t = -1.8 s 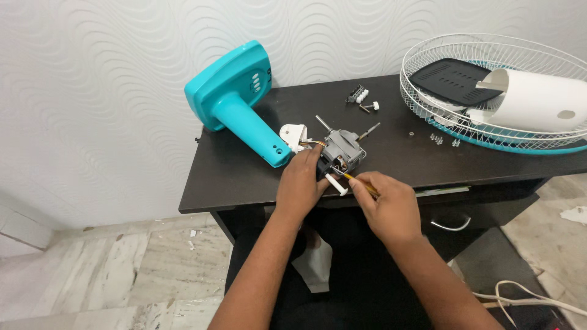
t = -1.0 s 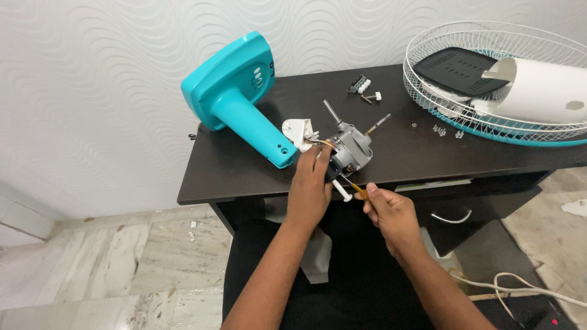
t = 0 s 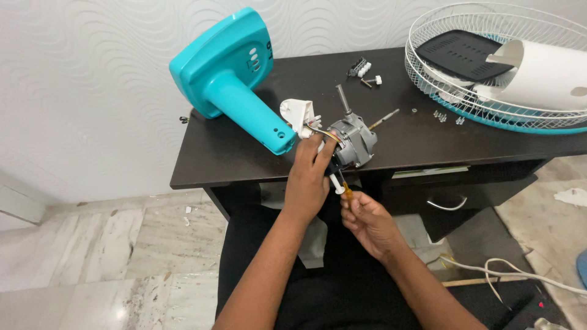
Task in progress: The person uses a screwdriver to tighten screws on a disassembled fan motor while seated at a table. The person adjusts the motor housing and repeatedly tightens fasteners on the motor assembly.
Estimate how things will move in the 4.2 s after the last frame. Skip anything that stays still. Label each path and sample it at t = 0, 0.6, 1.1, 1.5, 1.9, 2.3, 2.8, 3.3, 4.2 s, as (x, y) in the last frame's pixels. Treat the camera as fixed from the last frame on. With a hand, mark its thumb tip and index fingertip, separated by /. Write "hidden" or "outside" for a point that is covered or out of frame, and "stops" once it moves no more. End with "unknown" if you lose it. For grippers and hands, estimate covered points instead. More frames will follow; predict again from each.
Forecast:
yellow-handled screwdriver: (348, 192) (341, 199) (346, 188) (353, 189) (362, 191) (368, 191) (366, 193) (351, 209) (379, 98)
grey metal fan motor: (351, 142) (352, 148) (355, 148) (355, 146) (355, 146) (349, 142) (341, 134) (336, 124) (320, 115)
turquoise fan base: (227, 76) (229, 87) (233, 88) (234, 81) (232, 78) (228, 78) (220, 79) (205, 76) (200, 73)
left hand: (319, 173)/(334, 136) (320, 173)/(339, 142) (325, 173)/(339, 142) (321, 173)/(339, 141) (320, 175)/(338, 139) (316, 171)/(329, 136) (320, 159)/(320, 125) (316, 140)/(306, 109) (296, 120)/(287, 101)
right hand: (354, 198)/(344, 199) (348, 199)/(338, 203) (353, 194)/(346, 191) (369, 185)/(362, 193) (376, 181)/(365, 193) (380, 181)/(372, 195) (378, 182)/(369, 196) (368, 203)/(364, 202) (368, 98)/(372, 112)

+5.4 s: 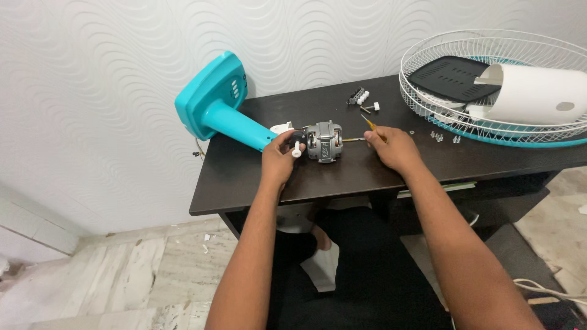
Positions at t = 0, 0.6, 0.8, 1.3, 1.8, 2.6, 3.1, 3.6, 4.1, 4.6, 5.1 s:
yellow-handled screwdriver: (372, 126) (369, 124) (375, 121) (367, 127) (370, 126) (370, 127) (373, 125) (375, 126) (379, 119) (376, 122) (380, 117)

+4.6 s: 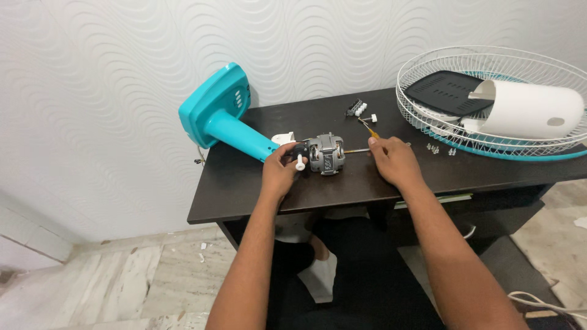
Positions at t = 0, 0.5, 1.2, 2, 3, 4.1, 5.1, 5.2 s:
yellow-handled screwdriver: (374, 135) (378, 129) (371, 138) (376, 138) (386, 131) (385, 131) (377, 135) (373, 140)
right hand: (371, 140)/(373, 151) (370, 152)/(373, 151) (372, 140)/(378, 158) (380, 133)/(376, 151) (380, 159)/(377, 148) (374, 157)/(379, 152) (373, 162)/(373, 150) (370, 159)/(371, 153)

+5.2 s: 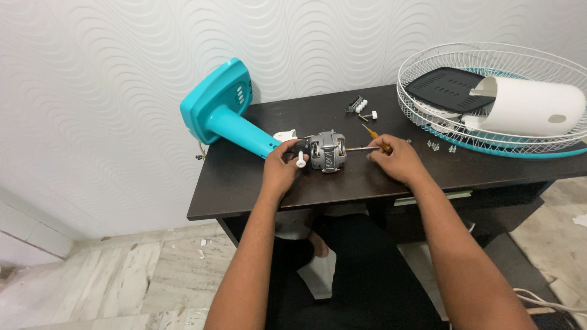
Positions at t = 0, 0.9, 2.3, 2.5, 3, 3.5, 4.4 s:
yellow-handled screwdriver: (374, 136) (368, 136) (363, 136) (363, 139) (361, 142) (370, 132) (359, 140)
right hand: (371, 155)/(372, 150) (368, 150)/(369, 149) (366, 158)/(366, 151) (364, 152)/(365, 151) (361, 151)/(365, 154) (372, 139)/(368, 142) (363, 144)/(363, 155)

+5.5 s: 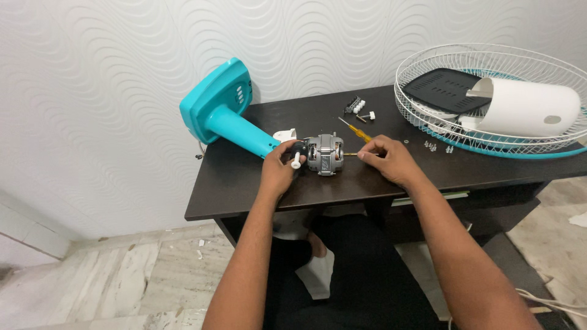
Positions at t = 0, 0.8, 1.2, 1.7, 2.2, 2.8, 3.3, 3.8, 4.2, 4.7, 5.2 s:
yellow-handled screwdriver: (360, 134) (356, 139) (360, 133) (353, 147) (357, 142) (356, 143) (355, 143) (358, 139) (360, 138) (356, 144) (355, 142)
right hand: (360, 155)/(363, 155) (363, 144)/(365, 152) (362, 154)/(364, 154) (360, 142)/(365, 163) (368, 152)/(360, 148) (363, 144)/(365, 152) (361, 149)/(366, 156) (361, 143)/(365, 150) (362, 149)/(364, 152) (361, 147)/(364, 157) (362, 144)/(365, 156)

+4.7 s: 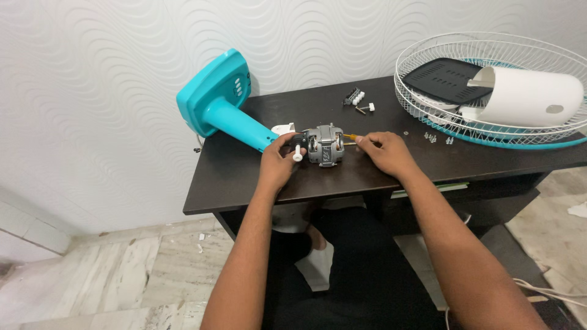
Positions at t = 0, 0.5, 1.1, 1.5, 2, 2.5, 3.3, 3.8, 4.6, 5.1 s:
left hand: (304, 151)/(299, 135) (304, 152)/(299, 135) (304, 152)/(298, 136) (304, 151)/(299, 135) (304, 152)/(299, 136) (305, 151)/(300, 135) (305, 151)/(300, 134) (305, 151)/(299, 135) (304, 151)/(295, 133) outside
right hand: (359, 140)/(363, 150) (360, 137)/(363, 150) (358, 140)/(363, 148) (361, 139)/(363, 151) (367, 137)/(368, 134) (362, 138)/(364, 147) (368, 147)/(367, 140) (363, 139)/(364, 142) (361, 145)/(363, 145) (366, 138)/(367, 140)

